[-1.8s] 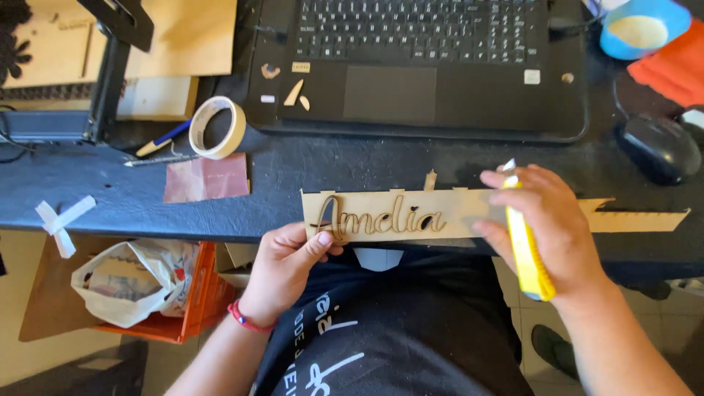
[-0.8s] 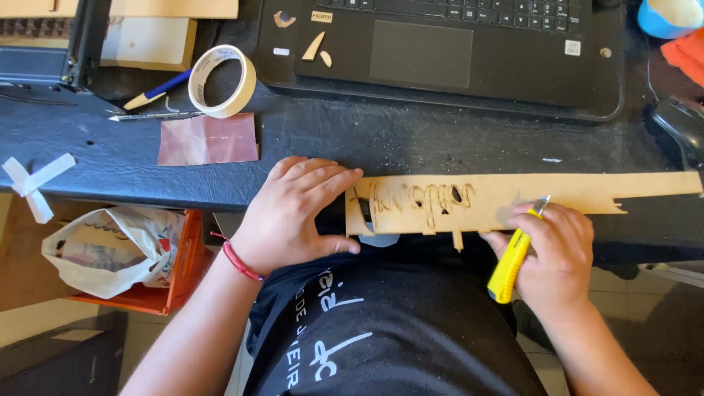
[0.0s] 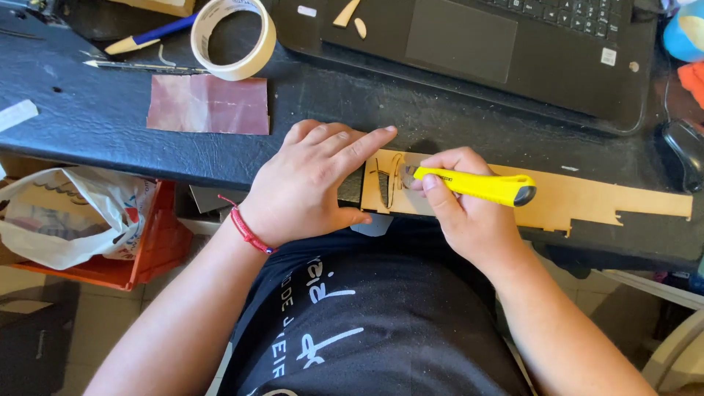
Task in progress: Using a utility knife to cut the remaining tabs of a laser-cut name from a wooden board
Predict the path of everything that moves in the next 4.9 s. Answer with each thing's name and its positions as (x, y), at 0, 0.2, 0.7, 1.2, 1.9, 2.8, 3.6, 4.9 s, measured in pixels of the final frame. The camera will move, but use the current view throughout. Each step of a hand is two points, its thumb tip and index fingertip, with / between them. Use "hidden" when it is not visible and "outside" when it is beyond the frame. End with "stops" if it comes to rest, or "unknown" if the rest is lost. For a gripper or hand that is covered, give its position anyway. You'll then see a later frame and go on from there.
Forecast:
yellow utility knife: (473, 185) (463, 186) (493, 183) (481, 185) (489, 176) (487, 176) (483, 160) (521, 182)
left hand: (368, 227)/(389, 130) (369, 227)/(390, 130) (371, 227)/(385, 130) (368, 231)/(388, 136) (368, 229)/(391, 145) (368, 226)/(393, 155) (370, 225)/(391, 154) (367, 220)/(390, 160)
right hand: (423, 179)/(424, 170) (417, 182)/(417, 170) (443, 173)/(441, 164) (433, 185)/(431, 177) (444, 182)/(436, 178) (441, 185)/(433, 176) (437, 176)/(431, 176) (471, 192)/(469, 184)

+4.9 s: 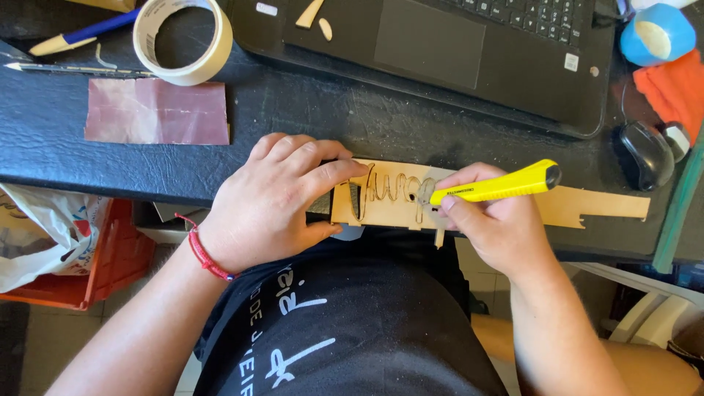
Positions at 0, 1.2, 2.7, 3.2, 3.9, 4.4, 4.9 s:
yellow utility knife: (493, 187) (482, 203) (473, 159) (474, 165) (474, 167) (471, 209) (459, 205)
right hand: (445, 199)/(442, 190) (435, 207)/(432, 193) (433, 184)/(427, 176) (434, 189)/(425, 181) (430, 187)/(426, 182) (419, 209)/(421, 191) (411, 205)/(413, 187)

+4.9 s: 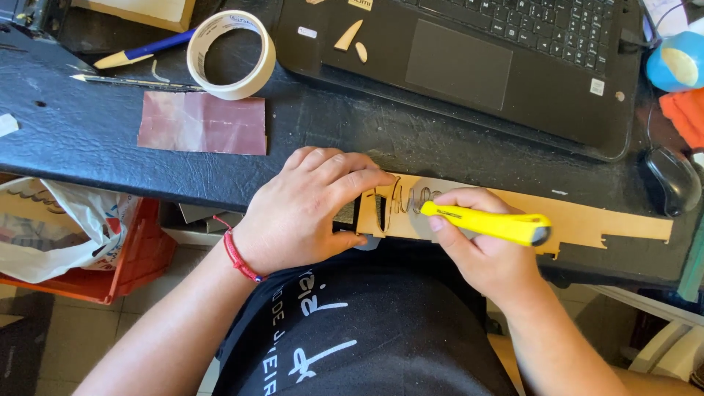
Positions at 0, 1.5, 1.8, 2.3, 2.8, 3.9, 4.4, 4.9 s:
yellow utility knife: (484, 221) (458, 200) (497, 193) (486, 198) (479, 208) (530, 206) (657, 272) (603, 297)
long laser-cut wooden board: (500, 211) (508, 218) (497, 216) (499, 218) (497, 217) (484, 213) (510, 219) (539, 226)
right hand: (436, 219)/(439, 202) (414, 209)/(412, 200) (444, 199)/(445, 191) (440, 206)/(437, 200) (433, 212)/(431, 203) (474, 198)/(478, 190) (614, 242)/(602, 241) (582, 281)/(575, 260)

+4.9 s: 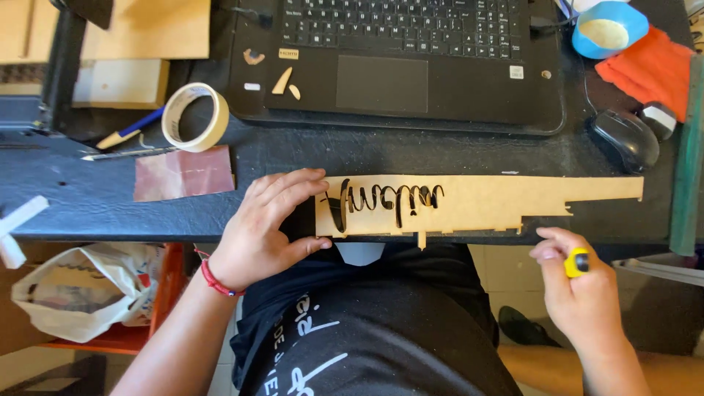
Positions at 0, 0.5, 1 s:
yellow utility knife: (575, 263) (581, 226) (568, 222)
long laser-cut wooden board: (468, 202) (482, 171) (483, 161)
left hand: (332, 246)/(324, 187) (323, 158)/(311, 172) (324, 144)/(327, 141)
right hand: (551, 251)/(543, 232) (552, 218)/(544, 184) (549, 215)/(539, 198)

